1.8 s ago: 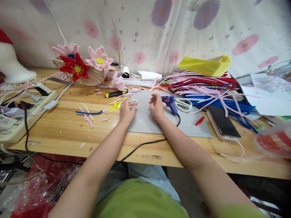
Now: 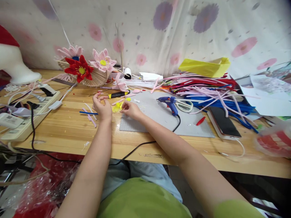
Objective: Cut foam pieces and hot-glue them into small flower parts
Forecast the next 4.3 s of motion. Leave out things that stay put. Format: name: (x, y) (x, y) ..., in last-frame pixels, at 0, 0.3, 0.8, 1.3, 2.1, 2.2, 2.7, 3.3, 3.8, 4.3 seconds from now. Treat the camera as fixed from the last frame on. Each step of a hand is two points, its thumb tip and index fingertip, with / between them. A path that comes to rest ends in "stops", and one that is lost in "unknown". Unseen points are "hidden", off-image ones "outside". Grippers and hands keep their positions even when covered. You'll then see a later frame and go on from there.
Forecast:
blue hot glue gun: (170, 102) (170, 102) (170, 102) (170, 102) (170, 102) (170, 102) (170, 102) (170, 102) (176, 96) (156, 107)
thin white stick: hidden hidden hidden hidden (138, 108) (138, 108) (123, 104) hidden hidden (138, 111)
left hand: (105, 101)/(100, 93) (106, 98)/(102, 92) (132, 108)/(128, 96) (125, 105)/(125, 94) (137, 111)/(137, 107) (135, 110)/(136, 107) (125, 101)/(121, 98) (135, 109)/(133, 105) (136, 111)/(134, 104) (136, 112)/(134, 103)
right hand: (120, 112)/(122, 109) (130, 102)/(130, 103) (141, 101)/(139, 98) (142, 99)/(141, 96) (139, 108)/(138, 106) (140, 108)/(139, 106) (146, 105)/(145, 104) (174, 113)/(178, 116) (167, 100)/(167, 101) (151, 111)/(150, 109)

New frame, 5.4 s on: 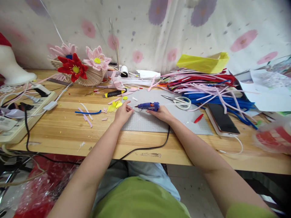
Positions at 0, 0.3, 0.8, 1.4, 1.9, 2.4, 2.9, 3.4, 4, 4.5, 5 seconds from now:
blue hot glue gun: (151, 107) (151, 106) (151, 107) (151, 107) (167, 96) stops
small yellow foam strip: hidden hidden hidden hidden hidden hidden hidden hidden (119, 105) (137, 106) (134, 106)
thin white stick: (135, 111) (135, 110) (135, 111) (135, 111) (123, 101) hidden hidden hidden hidden (130, 106) (132, 107)
left hand: (133, 111)/(132, 102) (133, 111)/(132, 102) (134, 110)/(132, 102) (133, 110)/(131, 102) (125, 100)/(120, 97) (109, 95)/(105, 96) (103, 97)/(99, 98) (99, 97)/(96, 99) (109, 96)/(104, 97) (132, 107)/(128, 103) (133, 108)/(129, 103)
right hand: (146, 111)/(146, 109) (147, 110)/(146, 107) (147, 111)/(146, 109) (147, 111)/(147, 109) (161, 98)/(163, 100) (166, 109)/(171, 107) (124, 105)/(121, 104) (113, 111)/(116, 108) (120, 105)/(120, 106) (139, 106)/(140, 108) (134, 106)/(136, 108)

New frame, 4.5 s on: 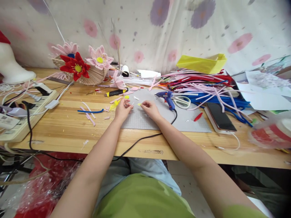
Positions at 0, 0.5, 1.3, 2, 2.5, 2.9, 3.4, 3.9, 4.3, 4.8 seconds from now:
small yellow foam strip: (139, 105) (136, 105) (136, 104) (136, 105) (136, 105) (136, 106) (136, 102) (126, 99) (126, 100) (138, 113)
thin white stick: (132, 105) (134, 106) (135, 106) hidden hidden hidden (136, 102) (138, 102) (140, 102) (142, 103)
left hand: (134, 106)/(130, 102) (135, 107)/(131, 102) (135, 108)/(132, 102) (136, 108)/(131, 101) (135, 108)/(131, 99) (132, 106)/(131, 97) (136, 102)/(134, 102) (124, 97)/(122, 99) (126, 98)/(123, 99) (137, 108)/(133, 104)
right hand: (141, 104)/(142, 107) (136, 105)/(138, 107) (135, 104)/(139, 106) (135, 104)/(139, 106) (135, 104)/(139, 106) (134, 105)/(139, 107) (136, 102)/(138, 105) (136, 109)/(135, 109) (138, 106)/(137, 107) (142, 101)/(146, 98)

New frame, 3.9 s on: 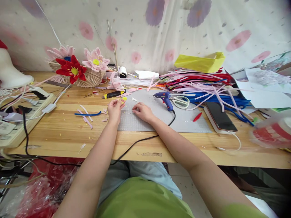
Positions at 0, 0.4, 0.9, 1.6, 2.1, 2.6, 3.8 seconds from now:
small yellow foam strip: (123, 101) (123, 102) (135, 115) (136, 113) hidden hidden hidden
left hand: (121, 99)/(119, 101) (123, 100)/(120, 102) (135, 110)/(131, 105) (137, 111)/(132, 105) (137, 108)/(130, 104) (136, 109)/(131, 104) (138, 111)/(132, 103)
right hand: (134, 111)/(133, 111) (135, 108)/(135, 109) (139, 103)/(143, 100) (135, 105)/(139, 103) (136, 105)/(139, 104) (135, 105)/(139, 104) (134, 108)/(136, 110)

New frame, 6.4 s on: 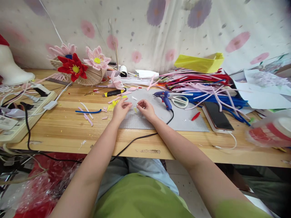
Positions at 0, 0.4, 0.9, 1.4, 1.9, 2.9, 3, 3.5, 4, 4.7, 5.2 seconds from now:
thin white stick: (133, 107) (134, 106) hidden hidden hidden (136, 104) (137, 104) (139, 103) stops
left hand: (132, 104)/(129, 99) (138, 111)/(137, 105) (132, 101)/(130, 100) (136, 107)/(135, 107) (137, 110)/(132, 105) (135, 106)/(126, 100) (135, 106)/(126, 101) (135, 106)/(127, 99) (135, 107)/(125, 97) (136, 106)/(126, 101) (137, 106)/(129, 101)
right hand: (137, 106)/(138, 105) (135, 108)/(137, 105) (134, 106)/(137, 101) (137, 109)/(138, 103) (137, 111)/(136, 106) (132, 111)/(134, 103) (132, 110)/(135, 103) (134, 108)/(138, 103) (137, 106)/(140, 102) (136, 108)/(139, 101) (133, 110)/(136, 103)

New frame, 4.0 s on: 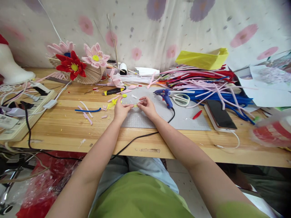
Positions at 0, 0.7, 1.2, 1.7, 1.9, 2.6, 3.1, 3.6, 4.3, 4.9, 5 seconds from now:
right hand: (137, 104)/(140, 101) (136, 107)/(138, 99) (133, 109)/(136, 101) (134, 106)/(139, 100) (133, 108)/(138, 101) (137, 103)/(140, 99) (133, 108)/(137, 100) stops

